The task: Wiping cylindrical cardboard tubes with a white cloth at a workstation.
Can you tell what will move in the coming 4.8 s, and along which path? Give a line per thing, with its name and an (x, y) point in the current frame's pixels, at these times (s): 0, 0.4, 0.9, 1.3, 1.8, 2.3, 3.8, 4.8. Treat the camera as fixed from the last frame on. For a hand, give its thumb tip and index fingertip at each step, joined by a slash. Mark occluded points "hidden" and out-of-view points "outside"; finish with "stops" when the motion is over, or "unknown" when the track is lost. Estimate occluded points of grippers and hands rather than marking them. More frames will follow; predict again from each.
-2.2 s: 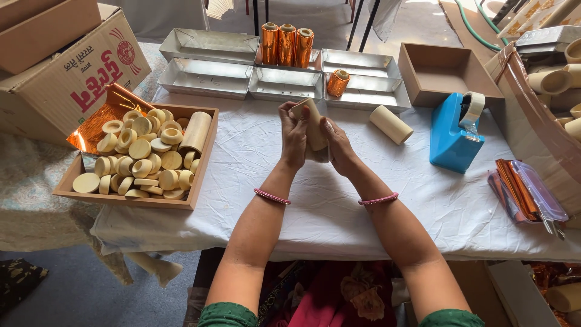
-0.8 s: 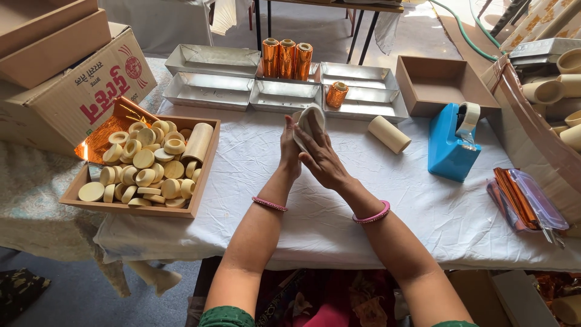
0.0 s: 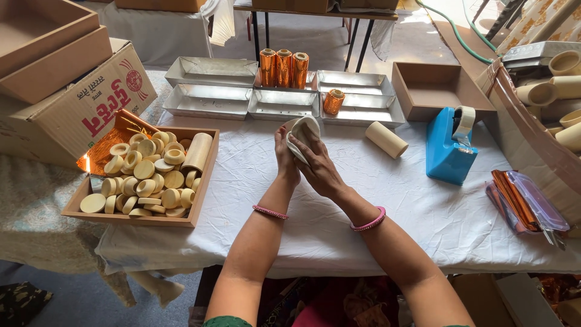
beige cardboard tube: (294, 134) (327, 148) (325, 142) (319, 135) (306, 125) (300, 127) (323, 158) (336, 153)
white wiping cloth: (303, 135) (337, 125) (333, 128) (326, 139) (312, 127) (310, 131) (319, 129) (345, 158)
left hand: (284, 130)/(287, 123) (338, 155)/(325, 130) (332, 152)/(322, 127) (308, 129)/(309, 120) (294, 126)/(305, 120) (292, 129)/(303, 125) (324, 142)/(329, 139) (345, 151)/(339, 130)
right hand: (297, 159)/(295, 136) (344, 130)/(335, 125) (346, 131)/(324, 132) (305, 156)/(317, 129) (302, 172)/(300, 135) (299, 175)/(299, 135) (326, 142)/(325, 122) (348, 126)/(340, 128)

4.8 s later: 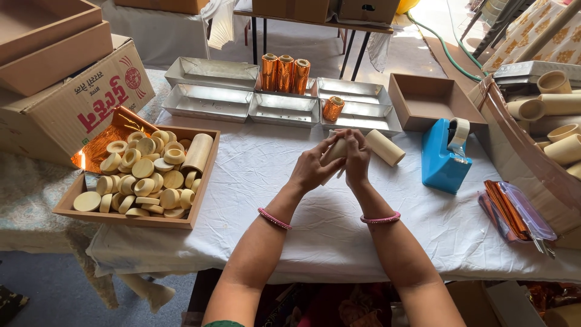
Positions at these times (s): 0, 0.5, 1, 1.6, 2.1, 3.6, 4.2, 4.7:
beige cardboard tube: (333, 158) (302, 141) (296, 144) (303, 144) (305, 143) (305, 145) (313, 151) (312, 150)
white wiping cloth: (342, 163) (309, 181) (308, 158) (323, 161) (325, 161) (316, 161) (320, 167) (320, 162)
left hand: (342, 157)/(337, 136) (310, 135)/(291, 116) (296, 133)/(288, 136) (303, 133)/(293, 131) (303, 133)/(295, 134) (313, 146)/(307, 131) (319, 153)/(316, 138) (321, 154)/(317, 140)
right hand: (346, 132)/(337, 134) (319, 147)/(305, 144) (308, 159)/(302, 141) (322, 150)/(322, 136) (325, 150)/(323, 137) (310, 163)/(307, 149) (315, 155)/(314, 147) (320, 149)/(321, 140)

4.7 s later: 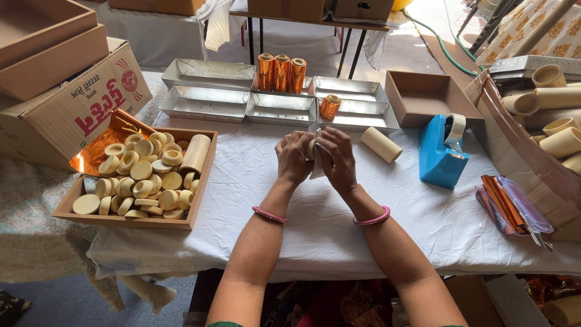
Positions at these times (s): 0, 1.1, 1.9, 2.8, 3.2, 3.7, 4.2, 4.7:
beige cardboard tube: (310, 149) (312, 150) (307, 148) (304, 145) (298, 143) (312, 150) (303, 137) (295, 139)
white wiping cloth: (318, 161) (324, 159) (312, 153) (310, 153) (312, 155) (317, 141) (318, 154) (315, 135)
left hand: (319, 153)/(315, 139) (314, 153)/(313, 139) (314, 152)/(311, 138) (313, 152)/(310, 137) (301, 141)/(300, 131) (304, 135)/(309, 125) (289, 128)/(286, 127) (304, 135)/(284, 125)
right hand: (318, 148)/(319, 139) (320, 148)/(319, 141) (311, 157)/(311, 150) (313, 155)/(311, 149) (314, 152)/(314, 140) (323, 145)/(322, 127) (315, 150)/(315, 135) (322, 149)/(324, 130)

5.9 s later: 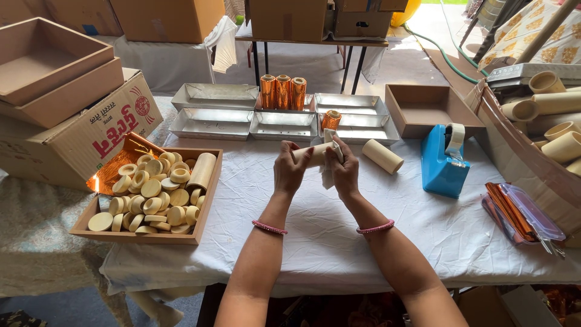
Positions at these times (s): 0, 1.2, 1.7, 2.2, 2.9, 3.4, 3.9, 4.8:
beige cardboard tube: (314, 155) (322, 151) (310, 159) (317, 157) (324, 173) (328, 162) (321, 156) (297, 177)
white wiping cloth: (330, 162) (341, 156) (312, 155) (315, 138) (322, 143) (335, 177) (328, 133) (321, 176)
left hand: (308, 148)/(296, 149) (328, 156)/(309, 145) (324, 161)/(318, 150) (322, 164)/(317, 146) (325, 152)/(328, 144) (333, 173)/(323, 148) (316, 148)/(318, 139) (277, 142)/(264, 131)
right hand: (326, 151)/(328, 138) (344, 144)/(341, 137) (312, 167)/(311, 157) (321, 161)/(314, 143) (329, 155)/(329, 139) (344, 143)/(323, 142) (314, 164)/(322, 135) (319, 158)/(318, 151)

